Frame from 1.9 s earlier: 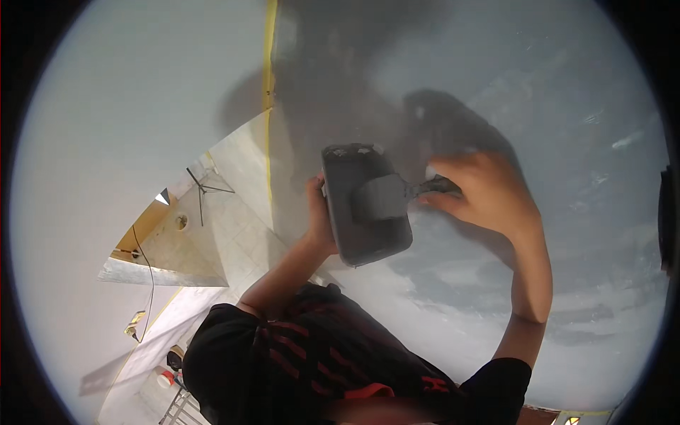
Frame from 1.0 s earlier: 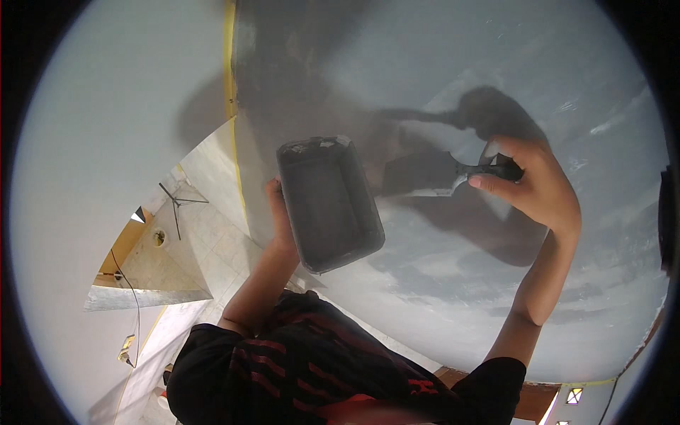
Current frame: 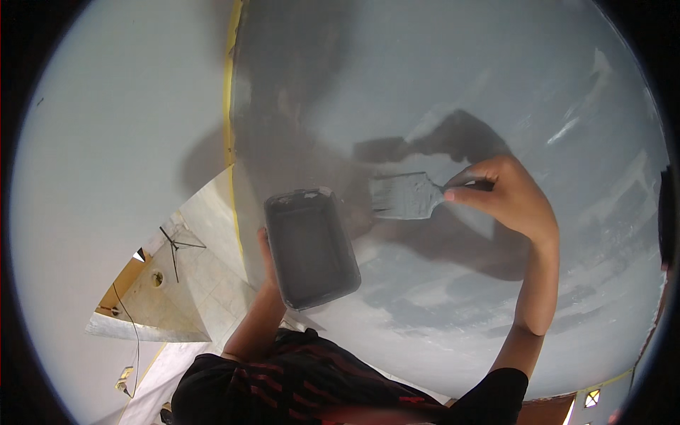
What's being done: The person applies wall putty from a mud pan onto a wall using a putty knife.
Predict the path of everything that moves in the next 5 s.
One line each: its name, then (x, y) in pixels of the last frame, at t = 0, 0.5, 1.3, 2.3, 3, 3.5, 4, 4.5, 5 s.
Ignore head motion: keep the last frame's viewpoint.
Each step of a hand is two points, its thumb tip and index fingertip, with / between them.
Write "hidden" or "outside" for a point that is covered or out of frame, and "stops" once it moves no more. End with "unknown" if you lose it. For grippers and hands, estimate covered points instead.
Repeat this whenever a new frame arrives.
gray rectangular plastic pan: (311, 248) (313, 233) (305, 215) (314, 216) (309, 218) (289, 222) (302, 216) (308, 219) (294, 224)
wide gray-coated paintbrush: (430, 194) (439, 62) (372, 33) (383, 4) outside (354, 10) outside (392, 14) (352, 35)
left hand: (267, 224)/(311, 214) (262, 215)/(301, 200) (263, 202)/(296, 187) (270, 198)/(309, 185) (267, 200)/(304, 186) (262, 203)/(296, 190) (264, 200)/(295, 189) (268, 202)/(304, 189) (260, 206)/(294, 195)
right hand: (449, 197)/(456, 192) (467, 57)/(475, 39) (391, 10)/(392, 1) outside outside outside outside outside (381, 8)/outside

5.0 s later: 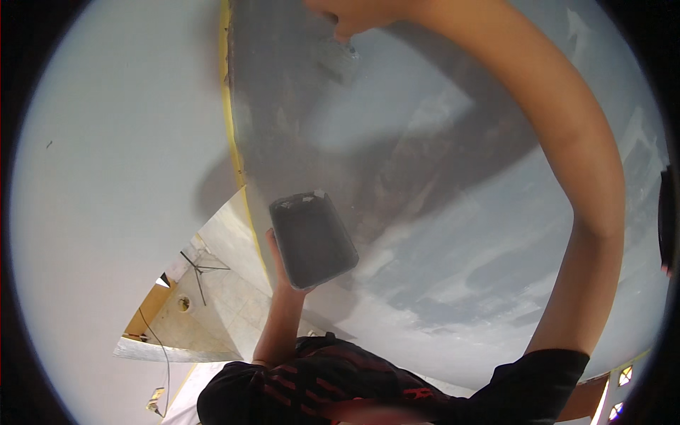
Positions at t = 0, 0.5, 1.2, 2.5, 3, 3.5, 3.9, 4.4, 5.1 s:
wide gray-coated paintbrush: (340, 51) (359, 41) (387, 29) (344, 95) (318, 52) (322, 14) (294, 93) (344, 63) (459, 20)
left hand: (278, 224)/(310, 211) (271, 231)/(297, 218) (273, 229)/(302, 215) (271, 232)/(300, 217) (277, 234)/(309, 219) (277, 233)/(306, 219) (268, 233)/(296, 219) (267, 233)/(296, 219) (286, 224)/(317, 211)

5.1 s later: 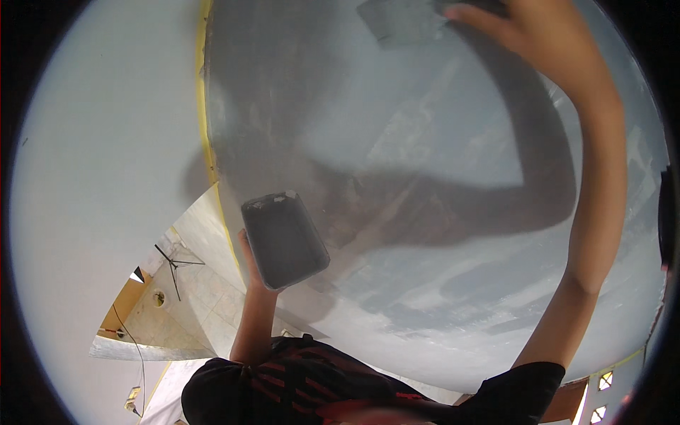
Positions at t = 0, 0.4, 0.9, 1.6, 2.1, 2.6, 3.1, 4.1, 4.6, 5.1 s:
gray rectangular plastic pan: (285, 239) (266, 247) (234, 252) (229, 261) (222, 264) (226, 266) (212, 265) (202, 279) (202, 276) (210, 271)
wide gray-coated paintbrush: (433, 15) (446, 163) (321, 268) (290, 250) (286, 219) (273, 249) (276, 210) (283, 230) (267, 230) (267, 195)
left hand: (248, 226)/(279, 213) (231, 236)/(262, 219) (220, 252)/(238, 233) (204, 260)/(232, 239) (191, 264)/(219, 242) (195, 263)/(216, 245) (197, 265)/(211, 244) (189, 285)/(201, 261) (189, 280)/(203, 257) (192, 275)/(209, 252)
right hand: (474, 11)/(484, 8) (472, 188)/(487, 175) (332, 282)/(335, 281) (292, 266)/(295, 275) (282, 226)/(284, 250) (272, 255)/(269, 275) (271, 217)/(261, 236) (277, 240)/(272, 259) (263, 239)/(262, 259) (264, 206)/(267, 230)

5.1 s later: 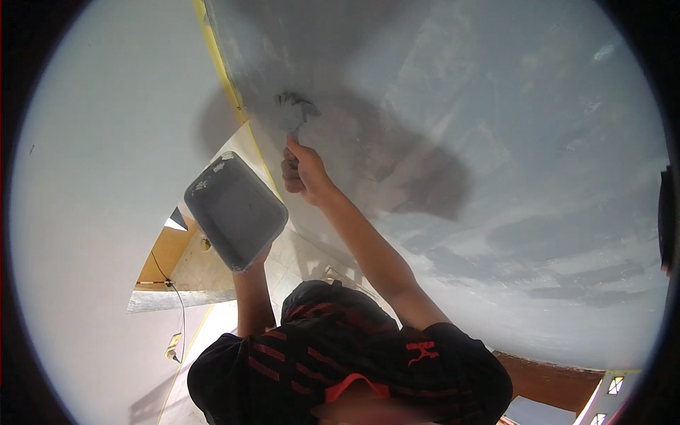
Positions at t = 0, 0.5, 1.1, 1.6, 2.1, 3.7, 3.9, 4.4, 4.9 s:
gray rectangular plastic pan: (236, 210) (243, 208) (247, 200) (256, 197) (251, 195) hidden (262, 202) (260, 204) (256, 208)
wide gray-coated paintbrush: (293, 126) (325, 202) (306, 145) (340, 184) (314, 156) (338, 154) (335, 153) (331, 196) (345, 152)
left hand: (217, 217)/(235, 192) (225, 212)/(244, 187) (227, 201)/(249, 177) (234, 197)/(258, 173) (232, 195)/(256, 173) unknown
right hand: (291, 137)/(295, 163) (328, 212)/(329, 234) (313, 155)/(313, 182) (339, 192)/(333, 219) (324, 167)/(326, 197) (340, 165)/(327, 193) (336, 165)/(325, 195) (335, 199)/(324, 219) (346, 160)/(332, 189)

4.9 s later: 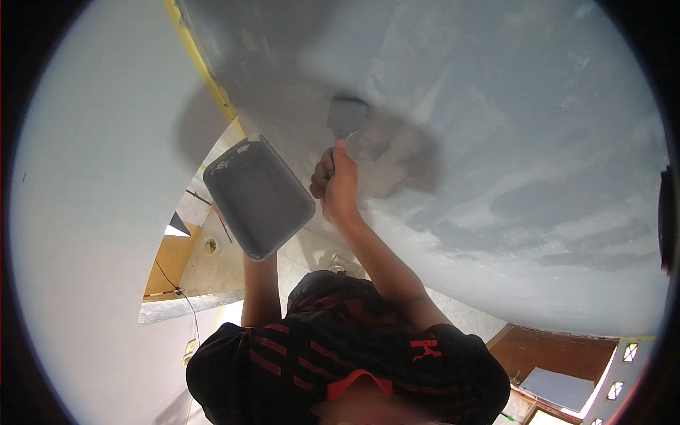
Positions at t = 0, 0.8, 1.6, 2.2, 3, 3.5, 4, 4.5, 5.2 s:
gray rectangular plastic pan: (258, 198) (250, 204) (248, 208) (314, 222) (357, 225) (359, 224) (351, 221) (339, 227) (300, 218)
wide gray-coated paintbrush: (342, 131) (344, 177) (346, 113) (373, 211) (398, 230) (414, 231) (423, 228) (403, 222) (379, 193)
left hand: (230, 199)/(257, 173) (222, 205)/(244, 183) (223, 212)/(243, 194) (285, 206)/(304, 202) (328, 198)/(365, 198) (328, 194)/(364, 196) (325, 195)/(360, 195) (310, 200)/(342, 200) (282, 199)/(312, 194)
right hand: (344, 138)/(332, 169) (345, 184)/(336, 204) (347, 126)/(328, 158) (385, 225)/(376, 231) (419, 238)/(417, 233) (439, 235)/(443, 231) (446, 234)/(446, 223) (423, 220)/(426, 235) (381, 217)/(376, 217)

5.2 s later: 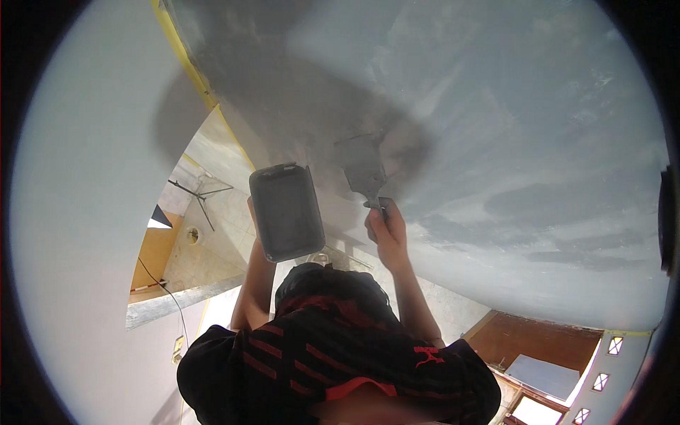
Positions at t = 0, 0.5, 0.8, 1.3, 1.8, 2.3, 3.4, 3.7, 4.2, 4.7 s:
gray rectangular plastic pan: (287, 211) (283, 214) (279, 214) (269, 210) (257, 196) (255, 199) (264, 198) (266, 198) (268, 198) hidden
wide gray-coated paintbrush: (370, 185) (361, 147) (340, 176) (357, 148) (335, 188) (346, 142) (345, 174) (337, 195) (344, 153) (318, 183)
left hand: (267, 191)/(299, 186) (262, 189)/(298, 181) (255, 191)/(293, 180) (247, 191)/(288, 176) (241, 191)/(266, 170) (240, 195)/(254, 176) unknown
right hand: (372, 210)/(367, 210) (365, 165)/(347, 186) (346, 187)/(333, 208) (351, 167)/(341, 191) (332, 193)/(329, 213) (341, 160)/(330, 184) (344, 185)/(337, 207) (336, 199)/(332, 217) (342, 169)/(332, 193) (315, 188)/(308, 205)

